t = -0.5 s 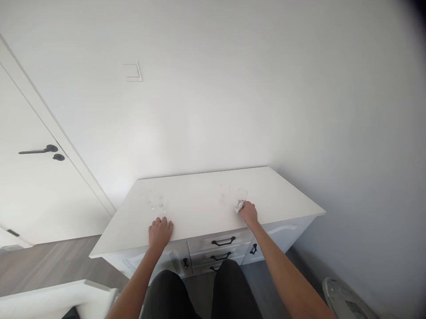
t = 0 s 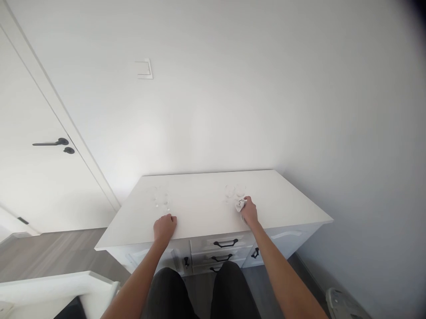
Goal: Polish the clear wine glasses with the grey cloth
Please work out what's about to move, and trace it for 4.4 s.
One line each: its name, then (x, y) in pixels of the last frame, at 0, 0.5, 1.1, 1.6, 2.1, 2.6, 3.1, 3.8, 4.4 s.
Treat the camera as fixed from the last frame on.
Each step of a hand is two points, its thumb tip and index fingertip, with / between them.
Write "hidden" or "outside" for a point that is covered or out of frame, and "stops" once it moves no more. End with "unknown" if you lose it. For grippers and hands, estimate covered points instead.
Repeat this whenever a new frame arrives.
grey cloth: (240, 206) (206, 231) (194, 233) (197, 234) (192, 230) (198, 238) (204, 243) (214, 240) (195, 207)
clear wine glass: (164, 199) (164, 199) (164, 199) (164, 199) (164, 199) (164, 199) (164, 199) (163, 198) (196, 213)
left hand: (170, 217)/(171, 224) (203, 222)/(202, 224) (188, 214)/(188, 223) (187, 218)/(194, 225) (191, 222)/(194, 223) (189, 222)/(193, 220) (181, 221)/(182, 219) (172, 201)/(165, 200) (201, 219)/(204, 213)
right hand: (240, 204)/(243, 199) (213, 210)/(206, 220) (205, 218)/(200, 222) (207, 216)/(209, 219) (203, 221)/(206, 230) (205, 219)/(202, 213) (207, 228)/(205, 228) (222, 227)/(217, 228) (201, 210)/(196, 200)

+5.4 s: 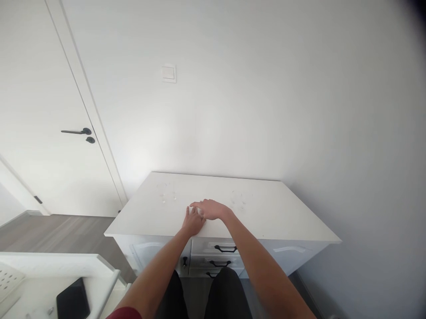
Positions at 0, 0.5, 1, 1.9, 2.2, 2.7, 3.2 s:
grey cloth: (198, 210) (198, 209) (197, 209) (203, 219) (205, 214) (206, 207) (205, 213)
right hand: (206, 214)/(191, 206) (206, 214)/(192, 208) (203, 216)/(189, 209) (195, 208)/(192, 204) (200, 207)/(196, 210) (214, 203)/(219, 198) (213, 210)/(209, 206)

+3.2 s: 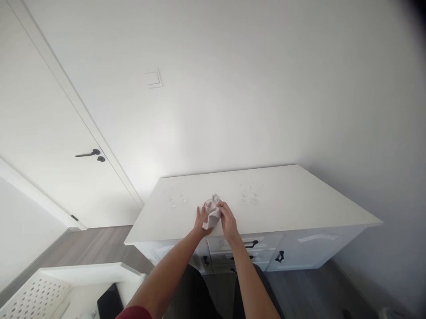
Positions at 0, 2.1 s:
grey cloth: (212, 212) (225, 210)
right hand: (220, 207)/(216, 204) (204, 209)/(201, 208)

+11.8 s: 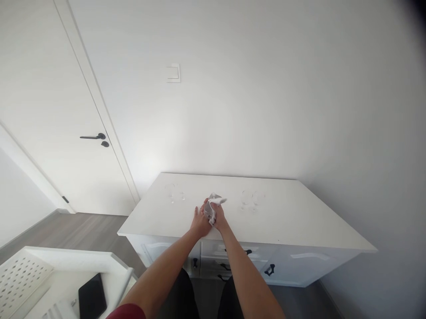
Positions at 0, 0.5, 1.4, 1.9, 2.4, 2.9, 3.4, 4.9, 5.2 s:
grey cloth: (212, 206) (206, 212) (211, 216) (219, 211) (221, 218) (223, 226) (222, 222) (220, 216) (214, 219)
right hand: (210, 202)/(206, 206) (203, 211)/(205, 207) (210, 216)/(208, 214) (214, 210)/(218, 202) unknown

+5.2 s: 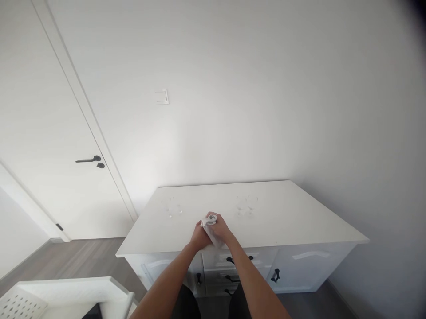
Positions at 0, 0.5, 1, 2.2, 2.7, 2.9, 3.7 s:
right hand: (208, 224)/(208, 224) (211, 224)/(210, 219) (211, 225)/(210, 220) (211, 224)/(210, 219) (214, 210)/(211, 212) (211, 208)/(210, 211) (202, 213)/(204, 216)

